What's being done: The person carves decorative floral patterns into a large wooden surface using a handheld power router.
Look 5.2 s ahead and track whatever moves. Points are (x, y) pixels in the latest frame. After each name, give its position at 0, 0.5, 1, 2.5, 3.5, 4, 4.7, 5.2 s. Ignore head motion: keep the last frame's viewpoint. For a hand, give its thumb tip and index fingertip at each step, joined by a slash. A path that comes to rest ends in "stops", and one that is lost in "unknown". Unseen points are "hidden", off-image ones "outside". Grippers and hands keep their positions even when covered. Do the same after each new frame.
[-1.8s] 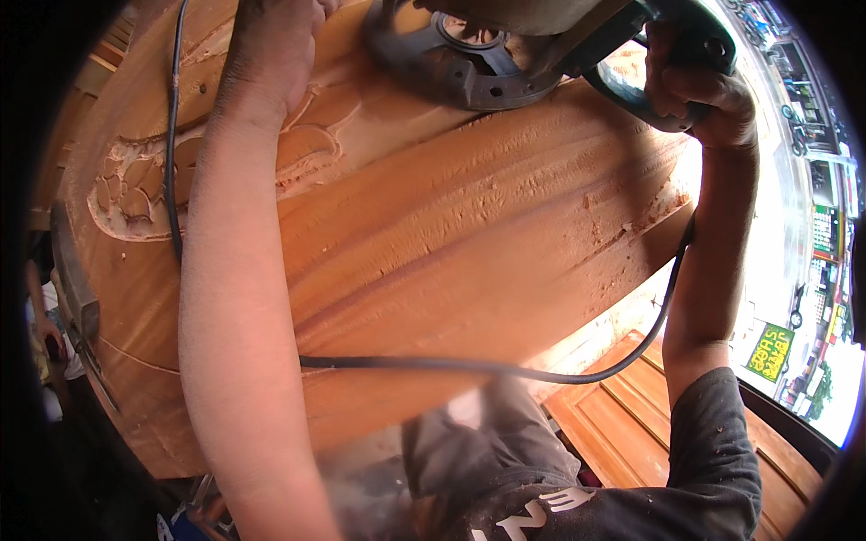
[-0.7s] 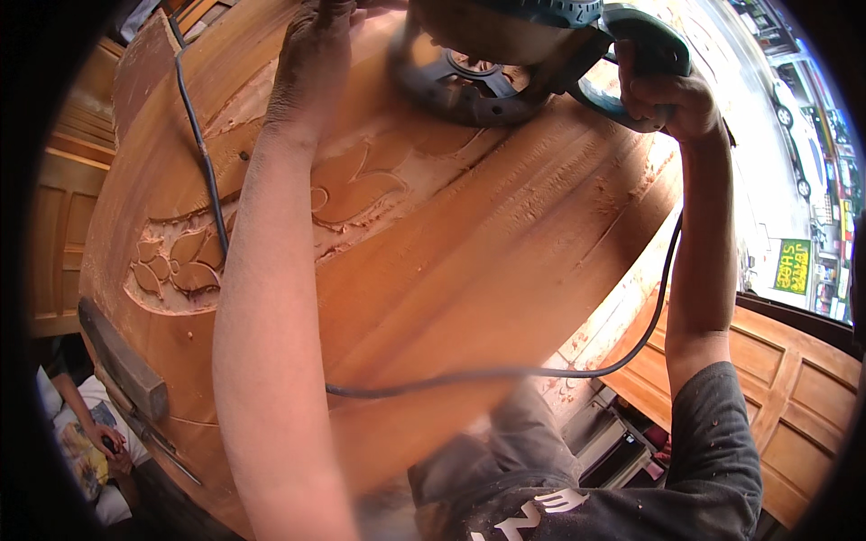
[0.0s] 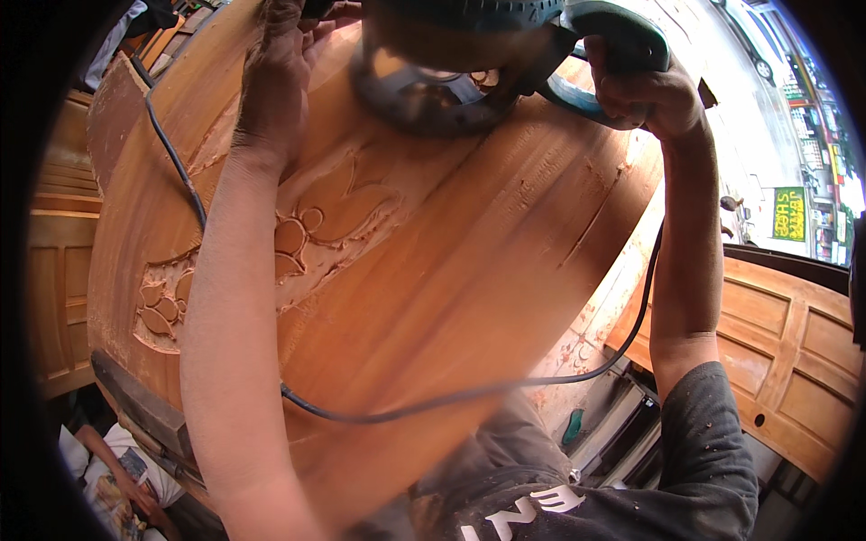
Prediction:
handheld power router: (476, 51) (483, 53) (481, 51) (484, 49) (486, 44) (484, 40) (505, 37) (509, 33)
left hand: (244, 16)/outside outside outside outside outside outside unknown
right hand: (615, 84)/(579, 41) (621, 102)/(597, 65) (625, 111)/(606, 77) (622, 119)/(605, 85) (622, 118)/(606, 83) (618, 114)/(602, 82) stops

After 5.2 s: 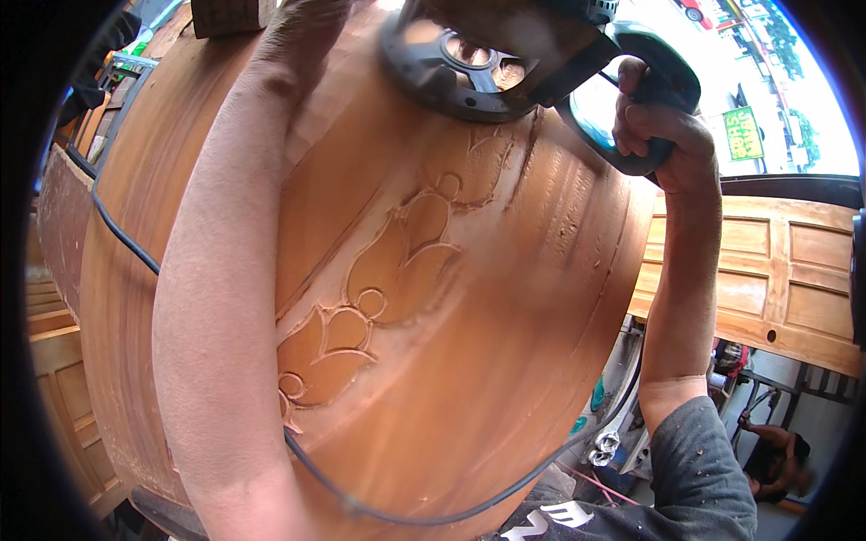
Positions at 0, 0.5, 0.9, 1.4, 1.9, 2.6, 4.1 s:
right hand: (638, 115)/(618, 84) (639, 116)/(620, 86) (638, 115)/(622, 84) (638, 112)/(621, 85) (636, 107)/(617, 82) (638, 100)/(617, 77) (633, 87)/(618, 72)

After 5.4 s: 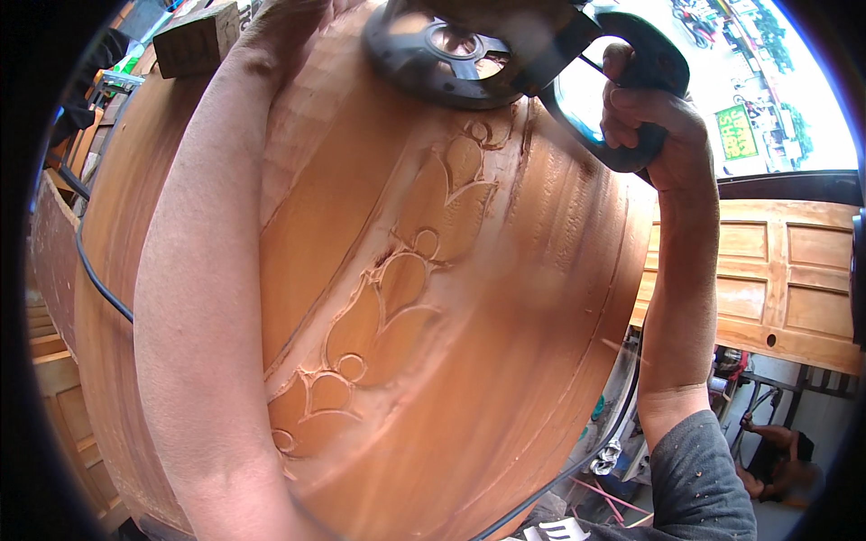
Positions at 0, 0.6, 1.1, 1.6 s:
handheld power router: (494, 34) (517, 34) (520, 34) (521, 27)

